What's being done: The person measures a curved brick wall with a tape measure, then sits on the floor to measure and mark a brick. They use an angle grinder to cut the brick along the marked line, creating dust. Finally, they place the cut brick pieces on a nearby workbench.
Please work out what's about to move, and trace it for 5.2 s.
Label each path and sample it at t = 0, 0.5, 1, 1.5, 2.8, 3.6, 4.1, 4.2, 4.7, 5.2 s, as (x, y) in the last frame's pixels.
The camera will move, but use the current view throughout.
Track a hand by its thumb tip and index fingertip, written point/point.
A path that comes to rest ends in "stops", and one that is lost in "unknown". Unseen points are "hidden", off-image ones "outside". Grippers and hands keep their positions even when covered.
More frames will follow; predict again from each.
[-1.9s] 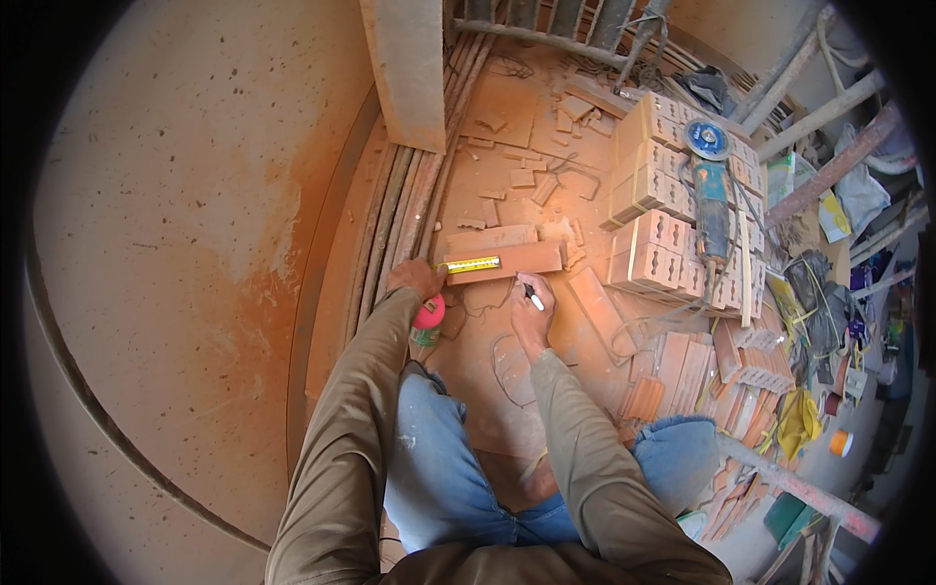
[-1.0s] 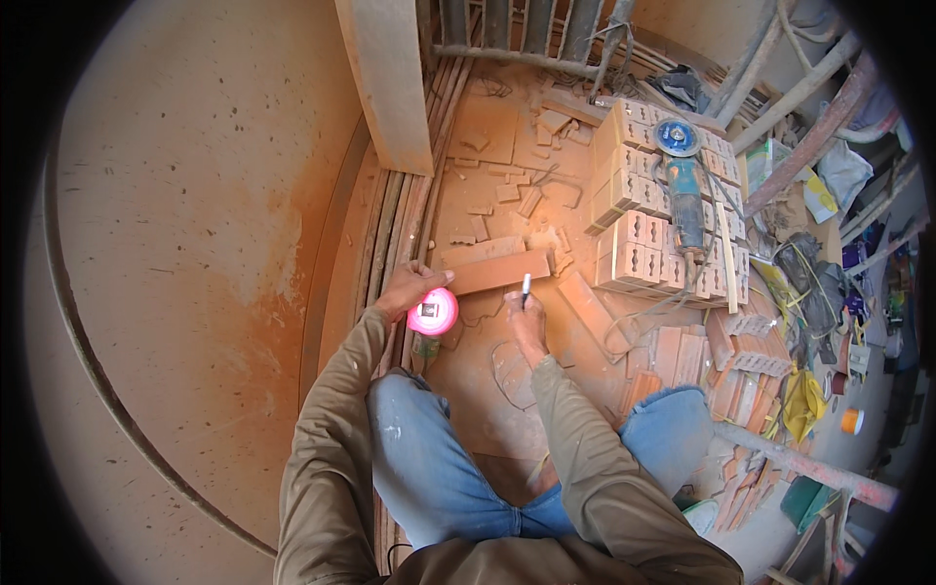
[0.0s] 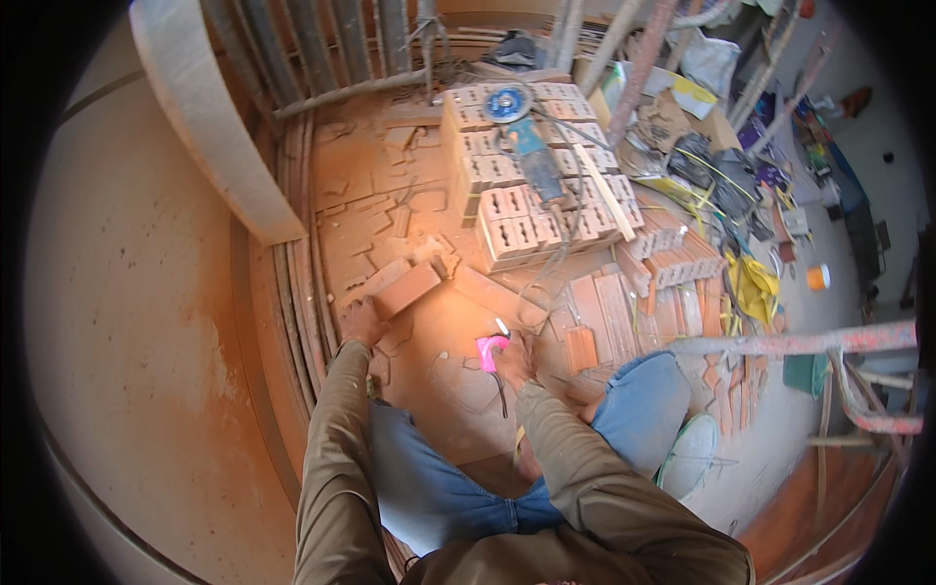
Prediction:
pink tape measure: (493, 352) (489, 348) (610, 210) (613, 179) stops
black and white marker pen: (503, 329) (497, 341) (626, 201) (621, 171) (601, 197) (595, 205) stops
left hand: (389, 324)/(369, 300) (412, 319)/(400, 295) (386, 304)/(368, 286) (357, 375)/(334, 356) (377, 431)/(333, 406) (430, 569)/(450, 544) outside outside (449, 472)/(464, 429) (410, 380)/(408, 363)
right hand: (498, 345)/(514, 331) (474, 363)/(512, 340) (581, 230)/(608, 200) (606, 183)/(630, 172) (626, 217)/(628, 210) (611, 244)/(618, 235) (524, 266)/(525, 248) (470, 287)/(468, 268) (432, 289)/(413, 264) (445, 282)/(433, 257)

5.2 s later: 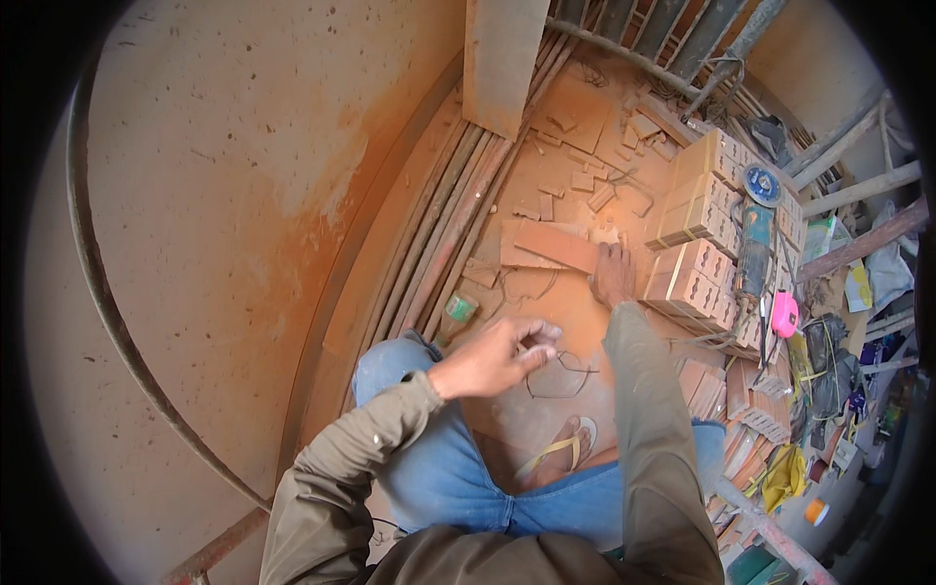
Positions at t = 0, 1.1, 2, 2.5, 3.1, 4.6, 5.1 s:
long red clay brick: (563, 249) (564, 246) (591, 247) (570, 260) stops
teal angle grinder: (756, 234) (756, 234) (760, 241) (678, 222) (621, 271) (588, 245) (602, 256)
left hand: (549, 350)/(552, 331) (518, 278)/(516, 246) (549, 259)/(548, 219) (678, 287)/(663, 269) (610, 361)/(616, 337) (591, 335)/(592, 316) (607, 338)/(602, 323)
right hand: (596, 275)/(603, 247) (537, 276)/(547, 270) (737, 250)/(741, 255) (655, 251)/(665, 247) (604, 283)/(612, 281) (625, 232)/(585, 238) (606, 255)/(589, 261)

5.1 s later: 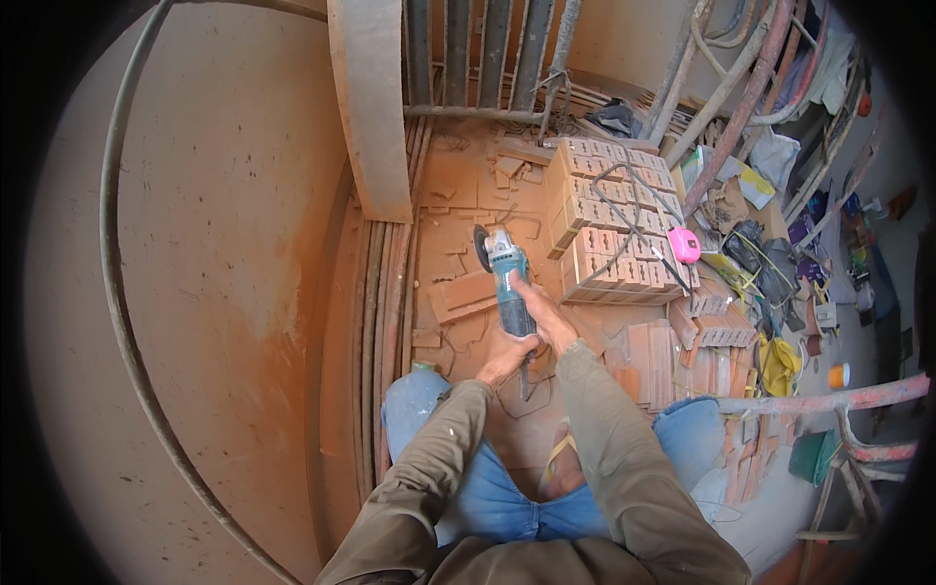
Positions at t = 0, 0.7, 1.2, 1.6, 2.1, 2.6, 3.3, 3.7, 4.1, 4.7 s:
long red clay brick: (471, 291) (471, 291) (471, 291) (471, 291) (473, 279) (451, 267) (432, 277) (423, 285) stops
teal angle grinder: (509, 279) (539, 262) (510, 283) (533, 290) (532, 297) (520, 292) stops
left hand: (541, 335)/(533, 327) (548, 361)/(535, 333) (579, 378)/(585, 370) (458, 321)/(440, 302) (462, 314)/(447, 280) (452, 306)/(431, 283) stops
right hand: (509, 276)/(501, 287) (528, 278)/(532, 271) (522, 299)/(525, 292) (522, 307)/(524, 300) (525, 316)/(529, 309) (516, 310)/(520, 301) (509, 304)/(515, 294) (514, 308)/(519, 294) stops

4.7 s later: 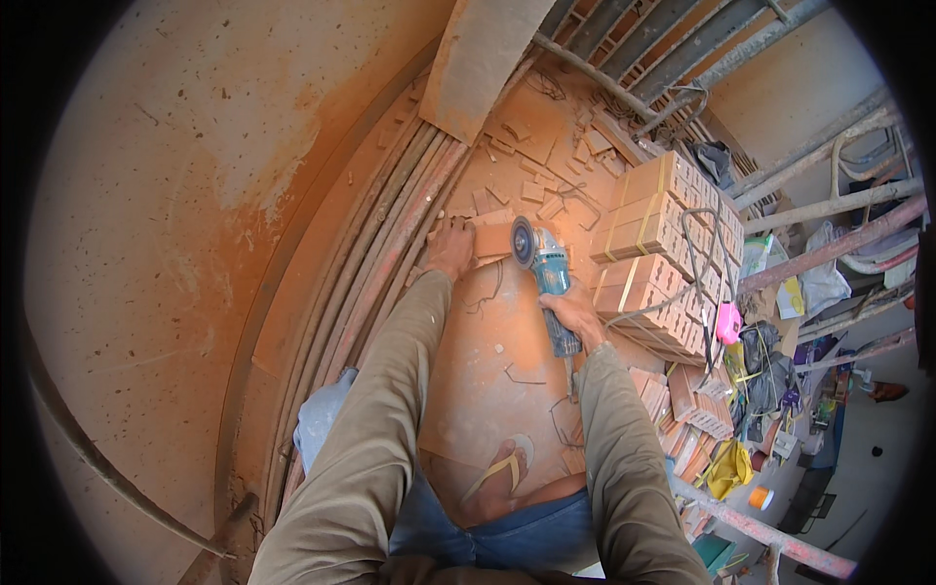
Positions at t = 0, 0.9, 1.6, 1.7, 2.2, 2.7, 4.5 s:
long red clay brick: (493, 240) (485, 230) (478, 227) (475, 227) (450, 228) (448, 230) (441, 228)
teal angle grinder: (551, 279) (551, 260) (553, 272) (554, 275) (552, 272) (552, 250) (550, 248)
right hand: (543, 300)/(553, 289) (540, 280)/(549, 272) (544, 294)/(555, 283) (544, 299)/(555, 290) (544, 293)/(554, 284) (540, 269)/(554, 262) (541, 267)/(553, 261)

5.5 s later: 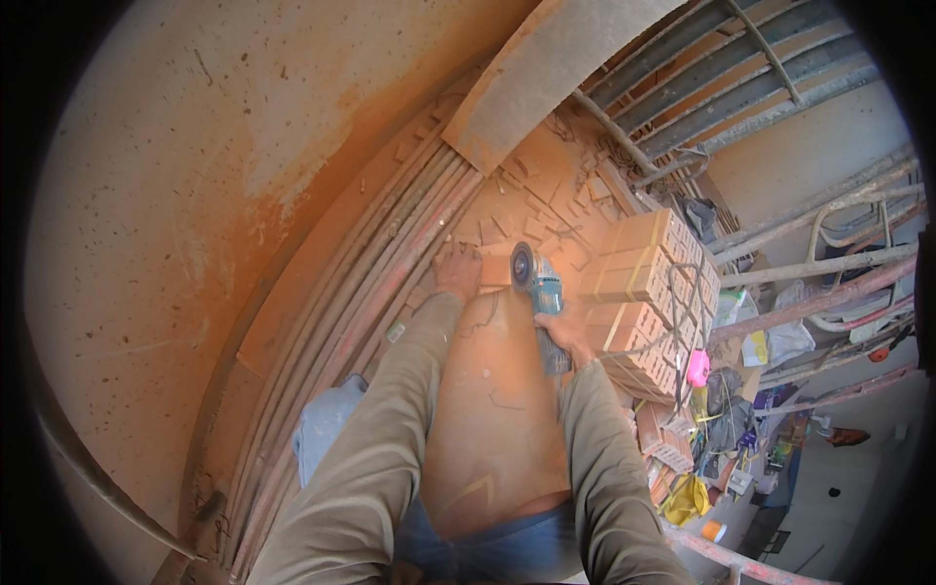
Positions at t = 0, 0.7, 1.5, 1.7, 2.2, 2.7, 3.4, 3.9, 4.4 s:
teal angle grinder: (547, 301) (542, 284) (545, 315) (545, 317) (543, 294) (547, 298) (574, 318) (583, 313) (651, 316)
left hand: (470, 272)/(470, 258) (467, 278)/(469, 256) (469, 274)/(469, 258) (469, 277)/(469, 260) (470, 269)/(469, 259) (471, 269)/(471, 258) (460, 290)/(460, 250) (426, 260)/(423, 245) (469, 272)/(468, 254)
right hand: (536, 320)/(543, 312) (535, 302)/(542, 301) (537, 334)/(544, 327) (536, 337)/(542, 330) (533, 312)/(540, 310) (536, 317)/(544, 313) (561, 333)/(579, 314) (574, 320)/(592, 305) (641, 323)/(636, 312)

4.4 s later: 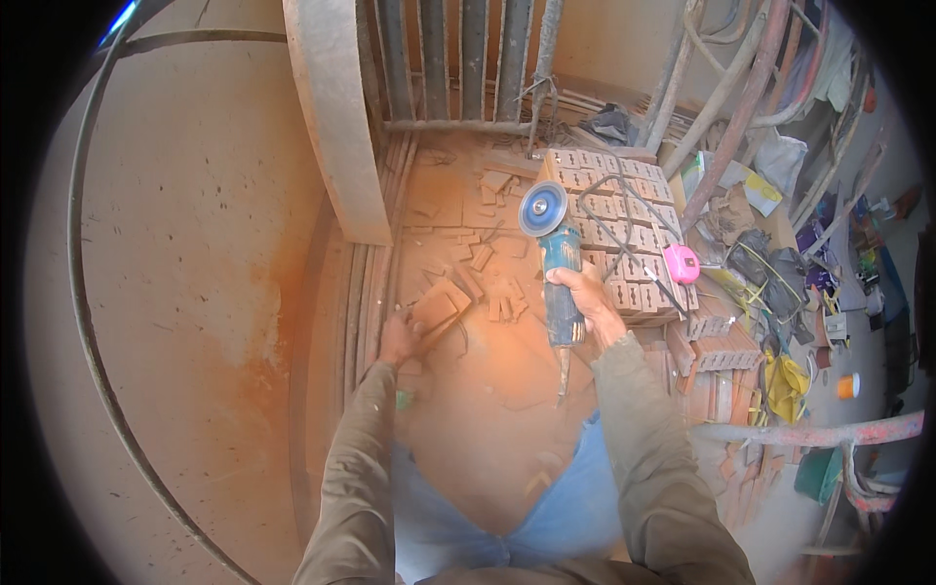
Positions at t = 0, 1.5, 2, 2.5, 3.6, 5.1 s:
long red clay brick: (433, 310) (433, 309) (424, 312) (422, 316) (423, 316) (417, 325)
teal angle grinder: (560, 262) (595, 255) (563, 260) (543, 261) (544, 268) (466, 310)
left hand: (420, 324)/(413, 310) (422, 322)/(416, 309) (406, 328)/(404, 306) (417, 346)/(396, 319) (419, 339)/(405, 309) (493, 384)/(486, 360)
right hand: (549, 275)/(548, 267) (586, 266)/(584, 262) (561, 271)/(556, 269) (544, 275)/(540, 272) (543, 280)/(541, 277) (448, 326)/(454, 316)

